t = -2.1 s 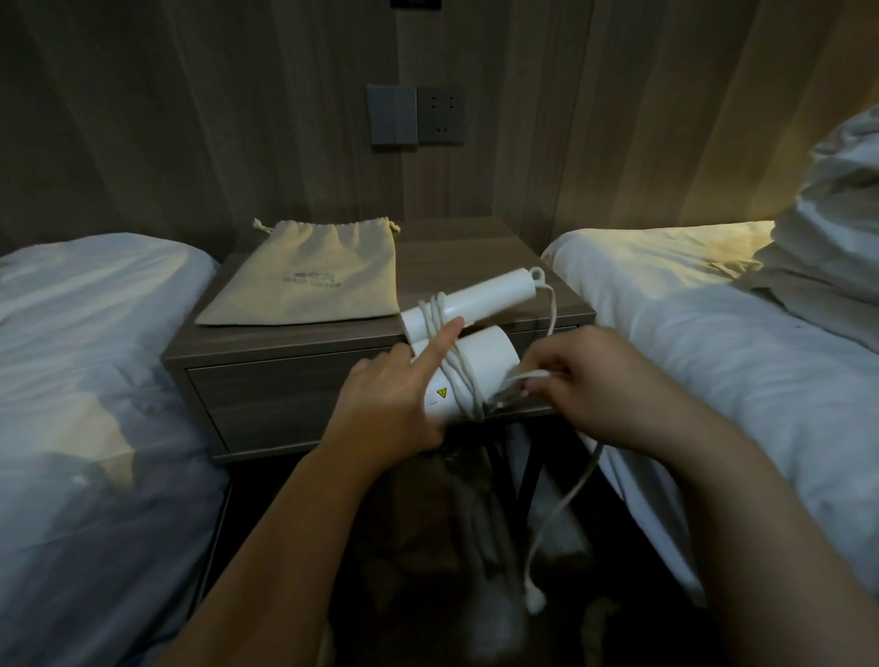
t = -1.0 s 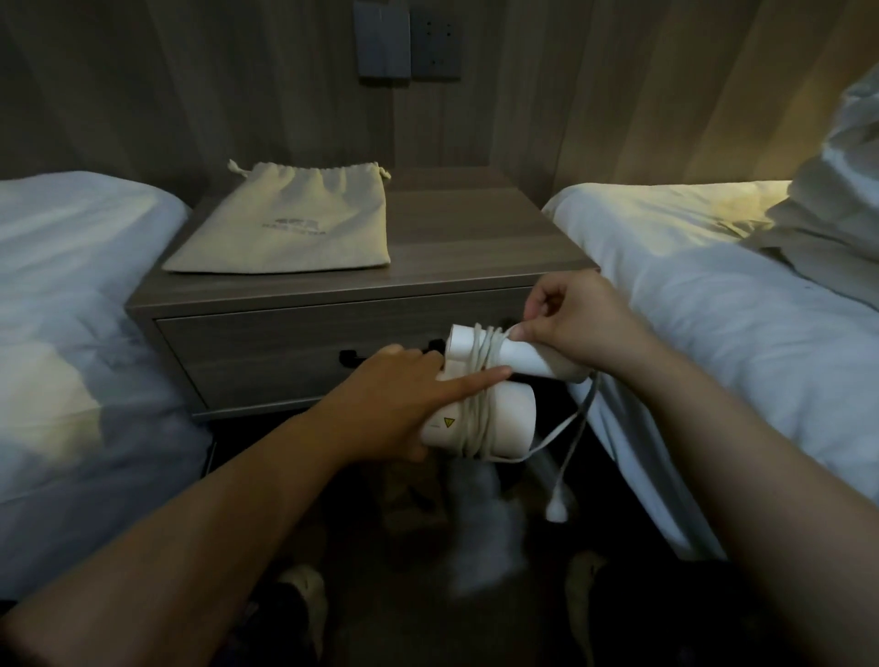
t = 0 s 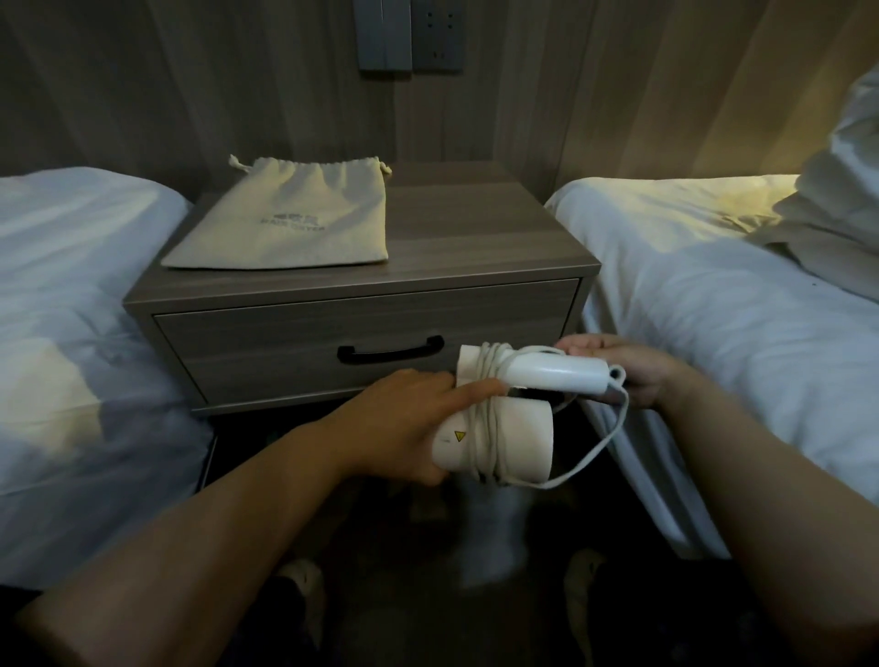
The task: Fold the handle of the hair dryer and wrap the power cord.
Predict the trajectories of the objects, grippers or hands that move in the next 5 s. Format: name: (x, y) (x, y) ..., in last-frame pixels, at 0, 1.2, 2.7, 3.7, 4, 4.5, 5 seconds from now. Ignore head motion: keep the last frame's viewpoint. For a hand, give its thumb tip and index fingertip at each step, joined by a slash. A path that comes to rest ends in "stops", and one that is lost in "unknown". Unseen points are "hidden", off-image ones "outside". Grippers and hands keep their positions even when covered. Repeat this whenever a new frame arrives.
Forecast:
white hair dryer: (503, 418) (461, 308) (404, 269) (473, 345) (471, 347) (472, 345) (472, 360)
left hand: (450, 466)/(504, 372) (475, 383)/(422, 265) (395, 352)/(391, 239) (448, 405)/(466, 285) (448, 411)/(467, 288) (454, 424)/(460, 284) (455, 428)/(466, 300)
right hand: (579, 364)/(551, 361) (520, 329)/(486, 346) (503, 351)/(484, 353) (492, 336)/(489, 315) (487, 357)/(473, 316) (497, 430)/(464, 318) (478, 373)/(466, 319)

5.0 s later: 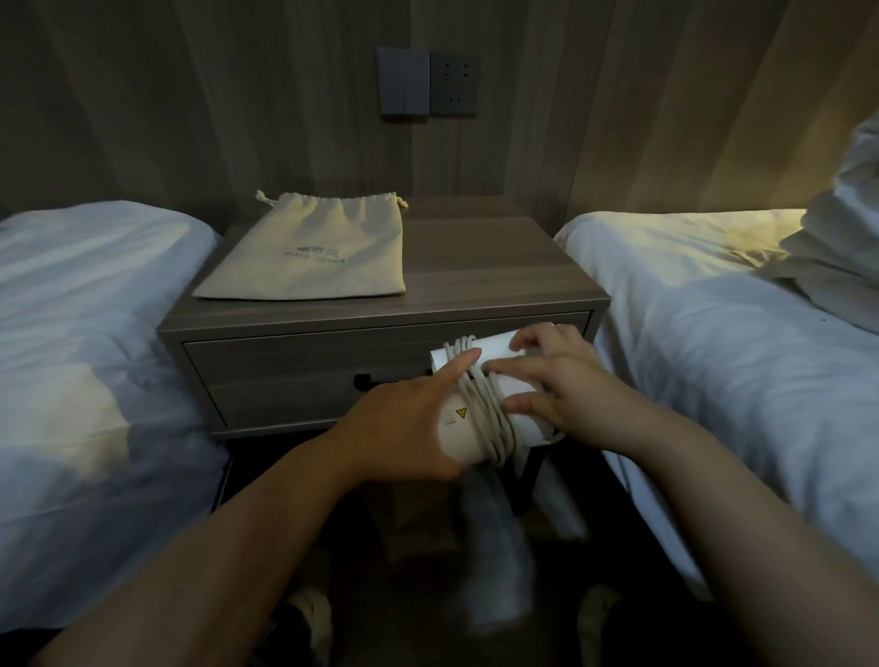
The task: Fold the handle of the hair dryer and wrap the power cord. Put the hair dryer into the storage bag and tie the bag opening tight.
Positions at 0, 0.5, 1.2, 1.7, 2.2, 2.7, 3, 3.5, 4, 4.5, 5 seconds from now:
white hair dryer: (486, 393) (523, 436) (474, 367) (489, 298) (483, 196) (485, 190) (480, 197) (526, 193) (540, 200) (529, 209) (546, 184)
beige drawstring bag: (317, 250) (317, 250) (317, 250) (317, 250) (317, 250) (317, 250) (306, 236) (306, 189) (354, 197) (380, 197) (388, 184)
left hand: (469, 460)/(481, 335) (484, 467)/(529, 370) (478, 369)/(427, 345) (430, 303)/(413, 280) (389, 221)/(391, 213) (417, 209)/(391, 200) (390, 217)/(389, 216) (407, 201)/(411, 194) (369, 247)/(369, 262) (408, 274)/(425, 272) (424, 222)/(413, 238)
right hand: (492, 406)/(480, 353) (529, 438)/(545, 403) (494, 370)/(512, 377) (513, 295)/(522, 335) (492, 190)/(488, 232) (500, 195)/(496, 225) (496, 195)/(496, 237) (545, 194)/(520, 229) (565, 198)/(543, 242) (549, 210)/(537, 253) (571, 195)/(539, 221)

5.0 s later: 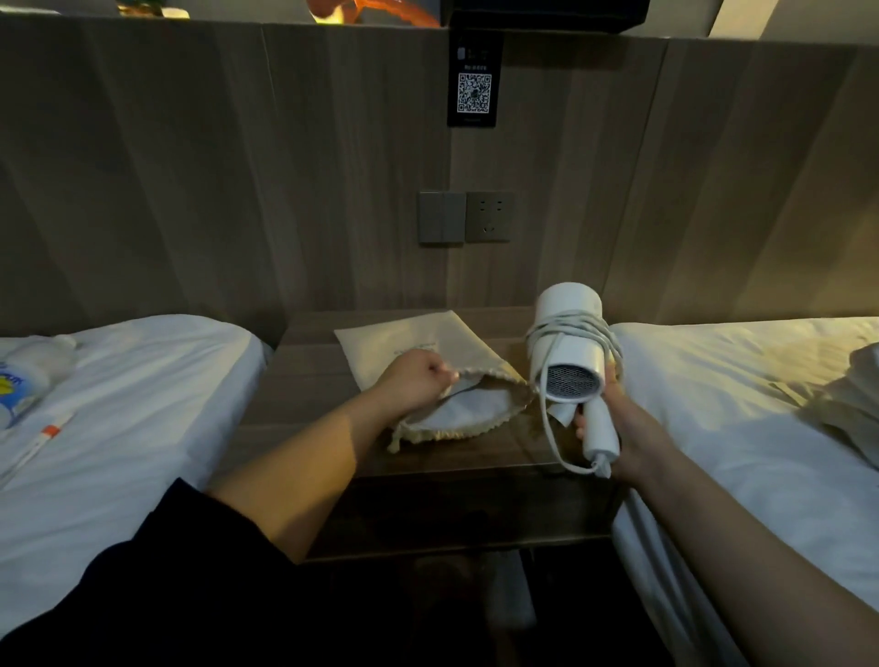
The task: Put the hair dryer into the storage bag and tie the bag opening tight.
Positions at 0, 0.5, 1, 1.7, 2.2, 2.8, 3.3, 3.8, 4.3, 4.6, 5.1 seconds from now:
white hair dryer: (575, 349) (512, 383) (484, 409) (500, 403) (518, 412) (495, 408) (498, 409) (493, 403) (483, 398) (483, 398) (481, 407)
beige drawstring bag: (426, 360) (391, 355) (417, 372) (447, 348) (446, 351) (434, 347) (439, 352) (460, 343) (460, 351) stops
left hand: (457, 372)/(446, 390) (460, 341)/(459, 365) (505, 325)/(485, 342) (454, 391)/(444, 386) (453, 434)/(449, 430) (499, 362)/(507, 351) (498, 362)/(506, 350) (494, 365)/(508, 352) (439, 391)/(437, 350) (432, 393)/(430, 358) (424, 399)/(436, 364)
right hand: (599, 364)/(569, 382) (540, 384)/(539, 417) (491, 408)/(525, 410) (517, 383)/(534, 420) (523, 382)/(529, 415) (489, 401)/(508, 411) (500, 426)/(508, 426) (493, 398)/(498, 404) (513, 418)/(542, 379) (504, 445)/(518, 355) (513, 404)/(533, 390)

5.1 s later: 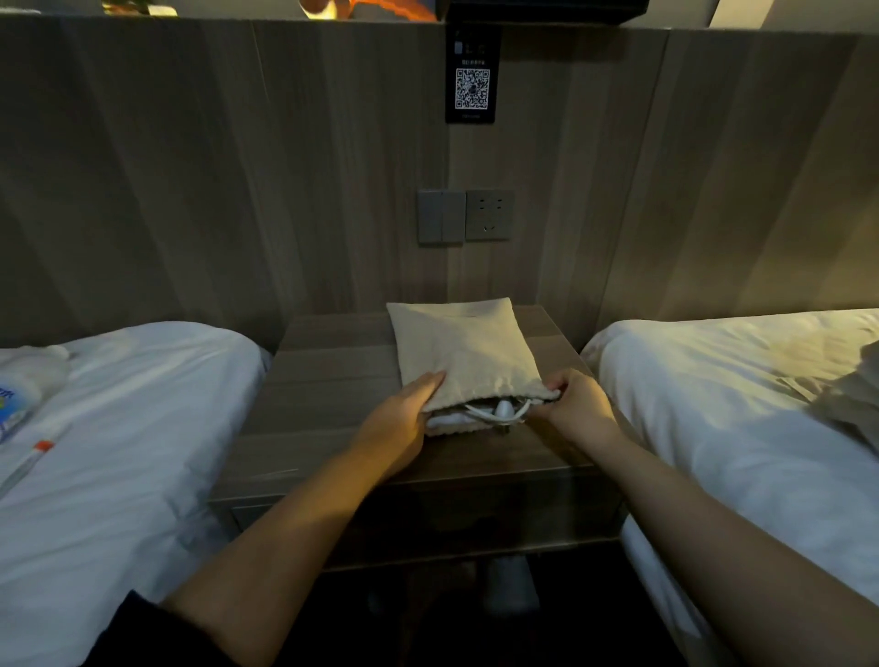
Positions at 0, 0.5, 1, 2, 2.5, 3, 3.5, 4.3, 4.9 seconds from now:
white hair dryer: (488, 411) (479, 408) (493, 300) hidden hidden hidden hidden hidden hidden
beige drawstring bag: (464, 358) (466, 359) (474, 340) (484, 290) (500, 315) (496, 308) (491, 301) (480, 315) (514, 464)
left hand: (429, 405)/(440, 368) (408, 398)/(396, 413) (405, 252)/(402, 283) (366, 169)/(378, 185) (438, 188)/(437, 174) (427, 200)/(422, 225) (407, 185)/(415, 205) (375, 221)/(391, 223) (514, 304)/(516, 322)
right hand: (520, 408)/(540, 392) (543, 396)/(547, 418) (562, 261)/(561, 291) (642, 146)/(626, 171) (520, 238)/(540, 240) (543, 214)/(560, 226) (570, 212)/(571, 223) (552, 193)/(551, 199) (535, 257)/(525, 278)

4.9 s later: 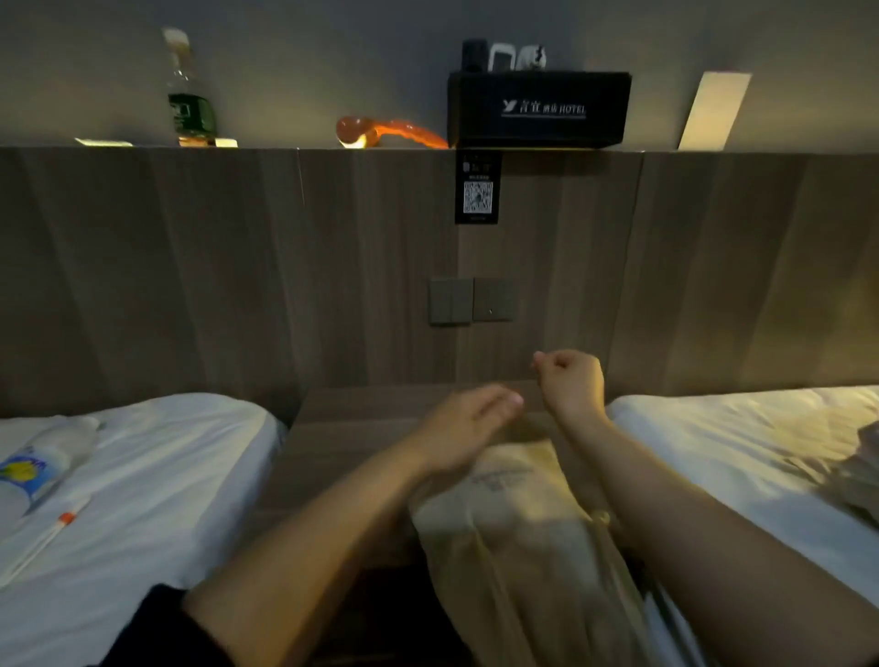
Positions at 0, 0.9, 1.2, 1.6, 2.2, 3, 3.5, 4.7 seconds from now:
beige drawstring bag: (522, 557) (528, 634) (525, 626) (521, 589) (515, 505) (523, 492) (529, 468) (532, 516)
left hand: (518, 399)/(521, 414) (501, 465)/(485, 490) (491, 465)/(482, 487) (481, 449)/(488, 432) (487, 602)/(518, 519) (510, 537)/(495, 534) (513, 411)/(500, 424) (507, 415)/(519, 412)
right hand: (536, 353)/(528, 371) (525, 487)/(545, 504) (535, 546)/(534, 495) (530, 511)/(533, 480) (533, 452)/(567, 433) (557, 544)/(556, 549) (570, 425)/(575, 387) (551, 478)/(548, 421)

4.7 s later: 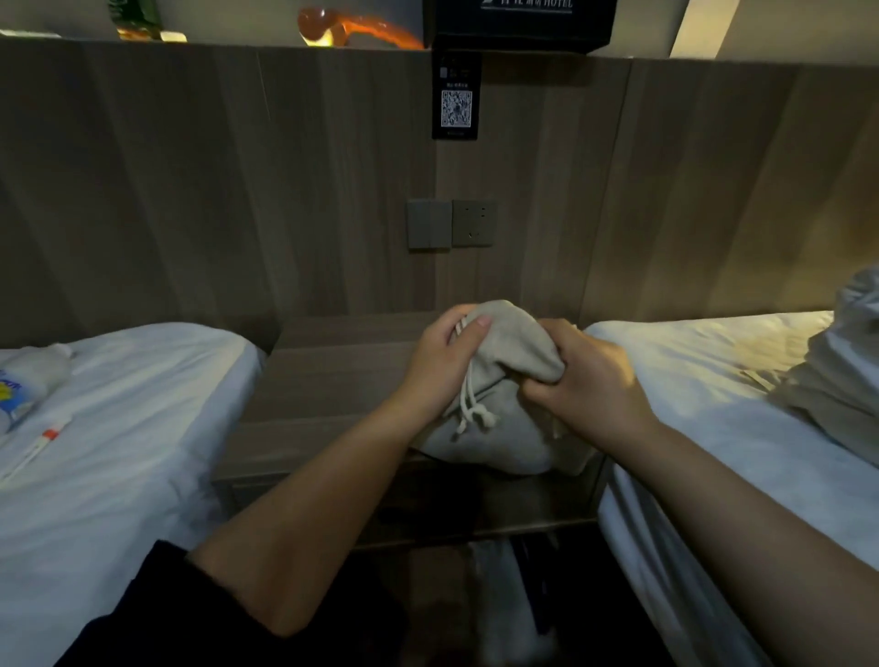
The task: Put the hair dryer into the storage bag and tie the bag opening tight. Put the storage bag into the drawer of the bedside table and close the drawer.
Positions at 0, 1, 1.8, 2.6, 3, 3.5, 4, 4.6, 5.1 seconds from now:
beige drawstring bag: (501, 392) (551, 575) (500, 520) (475, 543) (468, 549) (458, 539) (464, 546) hidden hidden
wooden drawer with black handle: (419, 506) (438, 552) (425, 630) (449, 658) (449, 658) (449, 658) (452, 654) (440, 520) (437, 504)
left hand: (482, 316)/(494, 313) (437, 518)/(425, 530) (391, 483)/(436, 562) (448, 513)/(438, 530) (443, 519)/(433, 536) (427, 529)/(403, 483) (470, 645)/(466, 621) (448, 505)/(440, 421) (446, 475)/(441, 412)
right hand: (523, 372)/(521, 320) (579, 532)/(575, 493) (556, 468)/(565, 458) (510, 520)/(532, 516) (493, 531)/(520, 519) (506, 533)/(524, 497) (511, 649)/(513, 622) (477, 504)/(474, 424) (478, 490)/(479, 424)

